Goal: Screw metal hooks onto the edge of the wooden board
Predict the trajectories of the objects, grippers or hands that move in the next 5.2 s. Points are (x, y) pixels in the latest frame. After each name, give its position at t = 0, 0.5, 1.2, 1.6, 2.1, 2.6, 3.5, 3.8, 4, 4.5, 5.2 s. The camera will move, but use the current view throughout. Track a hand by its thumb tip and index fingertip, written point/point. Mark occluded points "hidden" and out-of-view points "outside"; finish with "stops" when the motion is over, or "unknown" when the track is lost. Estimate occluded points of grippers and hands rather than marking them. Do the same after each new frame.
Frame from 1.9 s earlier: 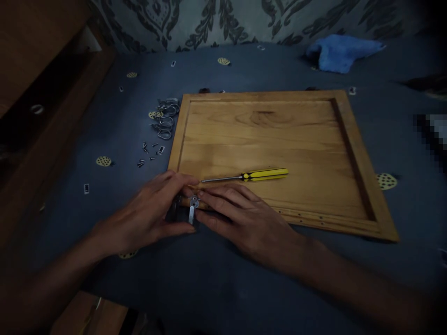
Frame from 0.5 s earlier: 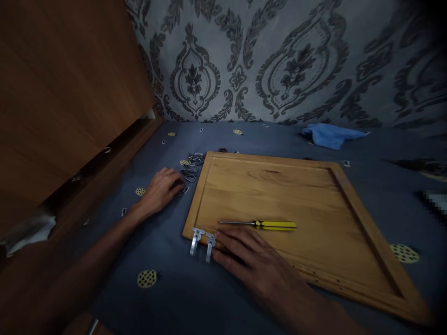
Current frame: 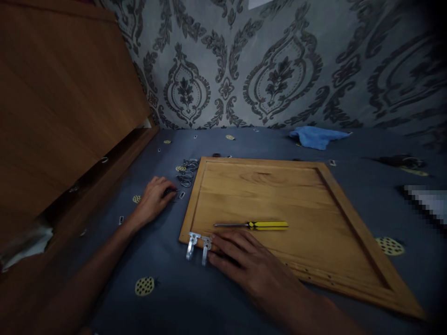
left hand: (174, 191)/(176, 192) (173, 191)/(175, 193) (176, 191)/(174, 195) (191, 212)/(187, 215) (209, 240)/(205, 245) (208, 242)/(208, 248) (209, 244)/(205, 246) (213, 243)/(204, 244) (213, 244)/(210, 236) (206, 269)/(214, 230) (208, 272)/(207, 229)
right hand: (219, 262)/(206, 255) (219, 263)/(206, 255) (220, 263)/(206, 255) (218, 263)/(207, 256) (219, 262)/(207, 254) (219, 261)/(206, 254) (219, 262)/(206, 253) (218, 262)/(205, 253) (220, 262)/(206, 254) (217, 263)/(208, 256) (227, 259)/(214, 250)

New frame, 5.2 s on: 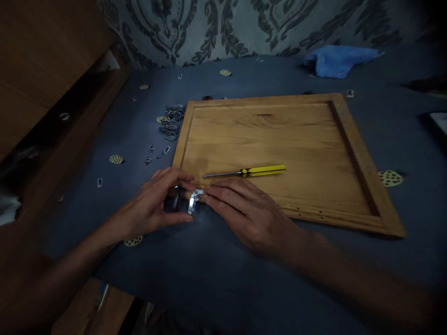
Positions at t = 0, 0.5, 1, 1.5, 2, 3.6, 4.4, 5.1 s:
yellow and black screwdriver: (249, 172) (249, 172) (249, 172) (249, 172) (249, 172) (280, 181) (240, 189) (234, 189)
right hand: (217, 206)/(202, 200) (215, 208)/(200, 197) (214, 212)/(198, 201) (217, 209)/(195, 200) (216, 214)/(195, 199) (259, 149)/(284, 177) (230, 179)/(248, 182) (224, 182)/(244, 180)

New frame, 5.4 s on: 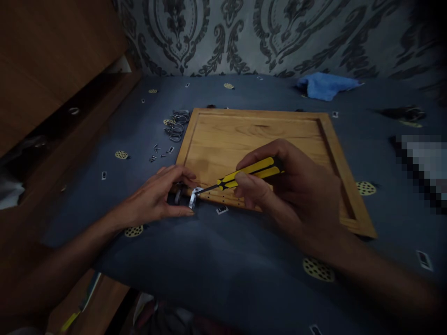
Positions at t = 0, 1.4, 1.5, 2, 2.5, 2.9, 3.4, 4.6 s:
yellow and black screwdriver: (235, 179) (215, 156) (214, 155) (192, 152) (190, 155) (193, 153) (204, 148) (199, 153)
right hand: (228, 172)/(241, 174) (197, 153)/(214, 161) (192, 153)/(213, 161) (168, 151)/(188, 148) (173, 157)/(186, 157) (166, 154)/(196, 155) (176, 143)/(205, 146) (178, 153)/(201, 160)

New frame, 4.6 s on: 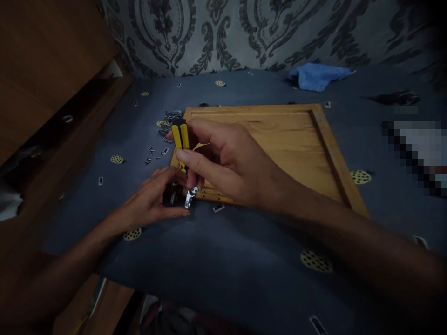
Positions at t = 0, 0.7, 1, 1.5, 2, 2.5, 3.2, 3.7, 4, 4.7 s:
yellow and black screwdriver: (182, 154) (183, 153) (184, 157) (185, 157) (185, 146) (190, 145) (185, 155) (174, 152) (172, 156) (163, 154)
right hand: (163, 154)/(188, 159) (167, 160)/(186, 164) (158, 162)/(184, 160) (158, 165)/(185, 160) (159, 151)/(190, 153) (159, 147)/(192, 151) (166, 161)/(191, 163) (157, 159)/(182, 158) (163, 159)/(176, 167) (151, 158)/(170, 166)

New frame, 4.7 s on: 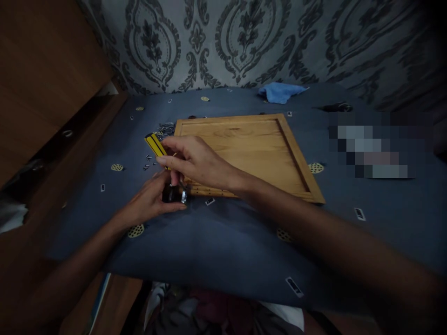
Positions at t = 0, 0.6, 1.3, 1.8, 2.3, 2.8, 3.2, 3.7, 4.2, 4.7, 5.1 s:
yellow and black screwdriver: (163, 157) (165, 157) (171, 155) (172, 146) (173, 152) (173, 154) (173, 154) (168, 159) (170, 157) (176, 144) (175, 151)
right hand: (154, 160)/(170, 165) (156, 164)/(171, 161) (162, 166)/(177, 160) (157, 152)/(177, 152) (160, 156)/(181, 154) (161, 157)/(185, 154) (162, 158)/(187, 155) (164, 167)/(183, 165) (165, 166)/(179, 165) (163, 149)/(180, 148) (162, 155)/(186, 152)

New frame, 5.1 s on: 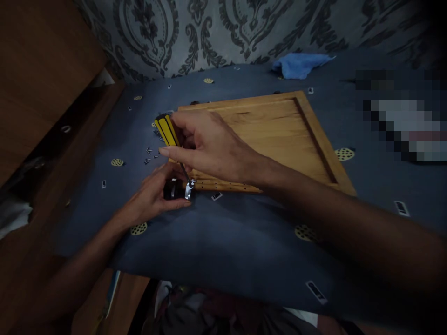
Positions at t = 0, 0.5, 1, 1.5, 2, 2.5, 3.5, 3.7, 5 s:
yellow and black screwdriver: (172, 142) (169, 147) (168, 149) (173, 144) (181, 127) (180, 106) (184, 145) (183, 148) (180, 157)
right hand: (158, 147)/(186, 143) (163, 158)/(176, 156) (160, 159)/(174, 156) (160, 154)/(183, 148) (163, 132)/(179, 133) (148, 113)/(182, 114) (164, 139)/(193, 150) (163, 143)/(189, 152) (173, 166)/(185, 171)

